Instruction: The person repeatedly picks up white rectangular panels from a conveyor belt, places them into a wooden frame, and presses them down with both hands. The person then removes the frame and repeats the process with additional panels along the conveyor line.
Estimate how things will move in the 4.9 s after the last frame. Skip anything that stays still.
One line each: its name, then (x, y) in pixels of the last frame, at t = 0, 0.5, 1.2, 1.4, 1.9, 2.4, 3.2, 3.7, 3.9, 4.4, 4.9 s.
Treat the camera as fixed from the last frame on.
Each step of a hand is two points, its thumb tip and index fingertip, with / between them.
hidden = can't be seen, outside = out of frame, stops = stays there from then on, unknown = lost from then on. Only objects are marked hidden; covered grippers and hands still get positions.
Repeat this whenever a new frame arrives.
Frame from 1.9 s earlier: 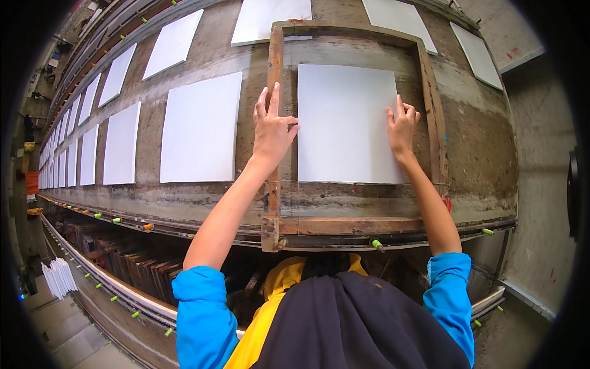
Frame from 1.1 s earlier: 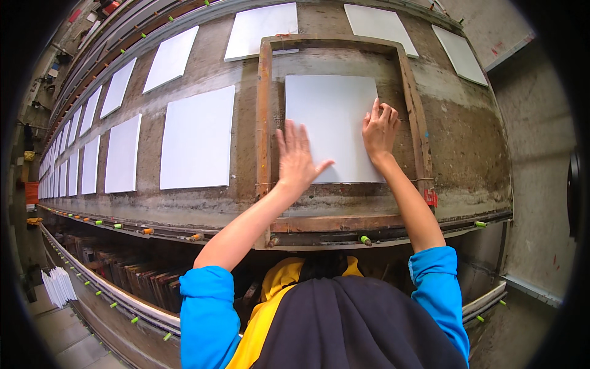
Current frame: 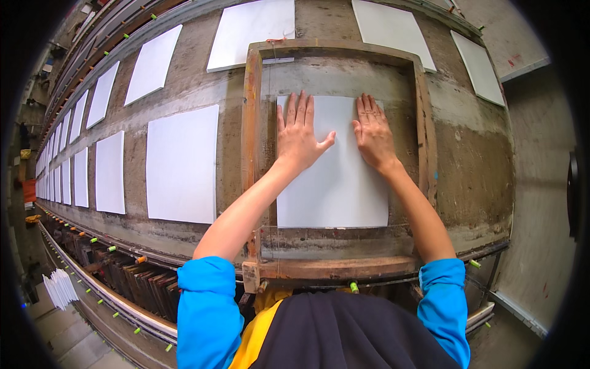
wooden frame: (339, 155) (339, 155) (339, 155) (339, 155) (339, 155) (339, 155) (339, 155) (341, 143) (348, 139) (443, 125) (458, 147)
left hand: (331, 134)/(311, 97) (332, 125)/(325, 93) (319, 116)/(283, 92) (315, 144)/(280, 116) (333, 196)/(323, 163) (332, 184)/(322, 154) (294, 126)/(278, 97) (263, 157)/(241, 139) (265, 150)/(242, 131) (354, 99)/(304, 64) (417, 148)/(391, 121)
right hand: (355, 123)/(362, 100) (338, 115)/(336, 86) (366, 103)/(396, 90) (364, 131)/(394, 110) (347, 187)/(356, 158) (343, 181)/(350, 153) (391, 119)/(407, 94) (415, 161)/(438, 142) (428, 158)/(450, 141) (519, 141)/(537, 131) (500, 160)/(513, 148)

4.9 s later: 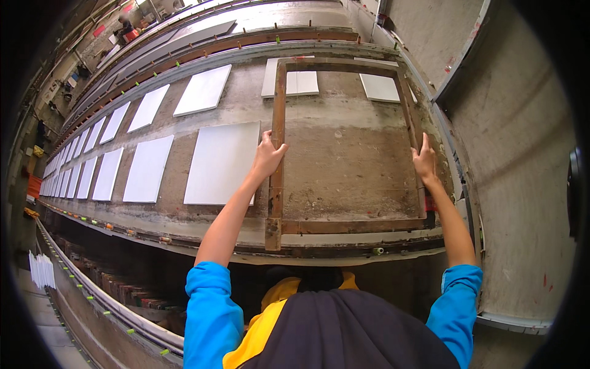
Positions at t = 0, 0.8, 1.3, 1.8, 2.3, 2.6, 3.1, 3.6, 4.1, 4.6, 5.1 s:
wooden frame: (348, 146) (353, 162) (354, 165) (347, 155) (347, 155) (347, 155) hidden hidden hidden hidden hidden
left hand: (285, 145)/(267, 132) (294, 163)/(277, 151) (294, 163)/(277, 151) (287, 167)/(276, 155) (140, 275)/(137, 267) (165, 306)/(163, 302) (196, 291)/(196, 289) (162, 283)/(164, 284) (126, 265)/(129, 267) (108, 256)/(110, 258) (94, 248)/(96, 249)
right hand: (414, 150)/(427, 132) (412, 166)/(423, 150) (412, 166)/(424, 150) (421, 156)/(434, 145) (189, 253)/(180, 253) (207, 281)/(206, 282) (223, 263)/(226, 260) (165, 262)/(168, 260) (129, 244)/(132, 243) (114, 238)/(116, 237) (95, 227)/(96, 228)

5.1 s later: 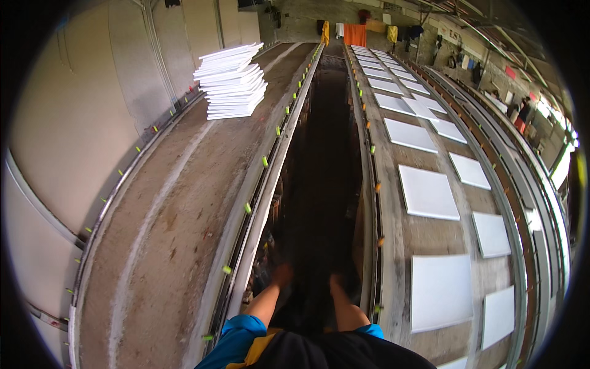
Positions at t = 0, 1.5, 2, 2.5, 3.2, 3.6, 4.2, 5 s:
white rectangular panel: (420, 108) (420, 108) (420, 108) (415, 113) (426, 83) (396, 80) (337, 148) (381, 367)
left hand: (291, 270)/(290, 271) (313, 96)/(314, 95) (357, 75)/(360, 75) (401, 106)/(401, 105) (411, 72)/(415, 80) (397, 69)/(413, 78) (371, 142)/(388, 161) (388, 339)/(408, 358)
right hand: (332, 272)/(332, 271) (325, 85)/(322, 85) (409, 106)/(410, 107) (418, 125)/(421, 128) (418, 84)/(428, 88) (366, 68)/(376, 74) (286, 146)/(267, 162) outside

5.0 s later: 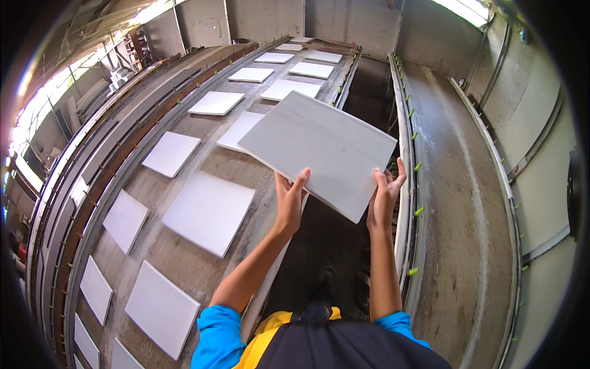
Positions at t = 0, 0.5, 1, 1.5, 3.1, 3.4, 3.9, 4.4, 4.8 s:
white rectangular panel: (320, 152) (359, 97) (348, 72) (349, 59) (340, 38) (333, 41) (327, 49) stops
left hand: (308, 170)/(291, 154) (343, 101)/(334, 98) (339, 78)/(327, 77) (345, 64)/(327, 62) (340, 42)/(330, 39) (333, 46)/(323, 44) (326, 52)/(319, 48) (325, 55)/(319, 52) (328, 55)/(326, 56)
right hand: (379, 170)/(398, 158) (397, 108)/(402, 109) (375, 80)/(383, 78) (370, 67)/(377, 67) (351, 40)/(349, 40) (342, 41)/(339, 41) (332, 46)/(329, 47) (332, 49)/(328, 50) (331, 51)/(328, 52)

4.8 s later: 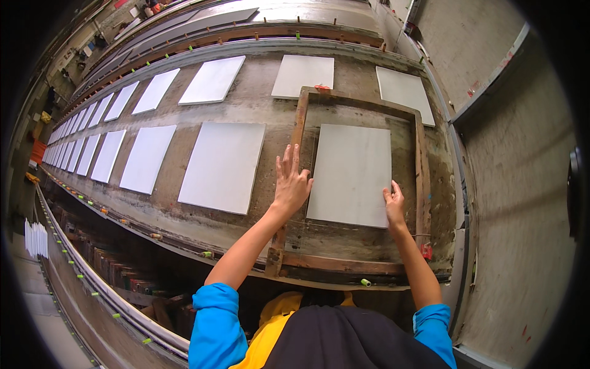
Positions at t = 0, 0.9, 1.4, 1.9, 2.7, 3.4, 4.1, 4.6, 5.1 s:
left hand: (311, 181)/(305, 176) (312, 180)/(309, 177) (313, 184)/(310, 176) (313, 183)/(311, 176) (313, 183)/(310, 179) (311, 183)/(309, 180) (348, 199)/(337, 170) (349, 168)/(340, 142) (345, 158)/(343, 137)
right hand: (385, 188)/(390, 181) (383, 194)/(391, 185) (387, 194)/(391, 188) (387, 193)/(390, 186) (385, 193)/(390, 185) (383, 195)/(388, 187) (368, 200)/(374, 181) (355, 179)/(362, 157) (349, 158)/(353, 134)

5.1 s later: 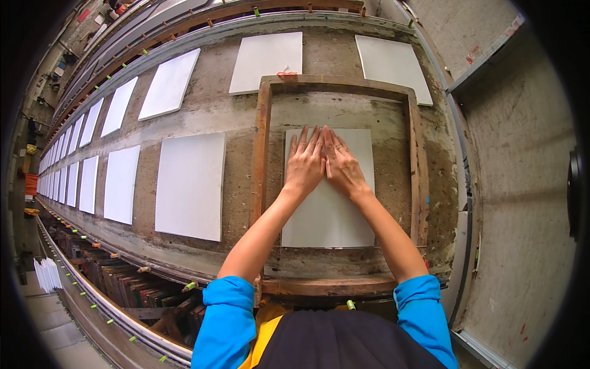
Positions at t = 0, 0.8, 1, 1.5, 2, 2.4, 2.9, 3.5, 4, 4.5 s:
left hand: (325, 156)/(320, 132) (331, 213)/(312, 179) (334, 212)/(325, 183) (322, 165)/(300, 136) (323, 158)/(297, 127) (331, 160)/(318, 132) (314, 159)/(296, 125) (326, 197)/(313, 167) (331, 220)/(317, 184) (275, 194)/(249, 172)
right hand: (330, 155)/(332, 128) (357, 208)/(370, 183) (334, 211)/(345, 185) (355, 162)/(365, 136) (356, 148)/(364, 122) (334, 157)/(333, 129) (360, 153)/(366, 124) (347, 198)/(342, 174) (337, 217)/(347, 187) (407, 195)/(432, 176)

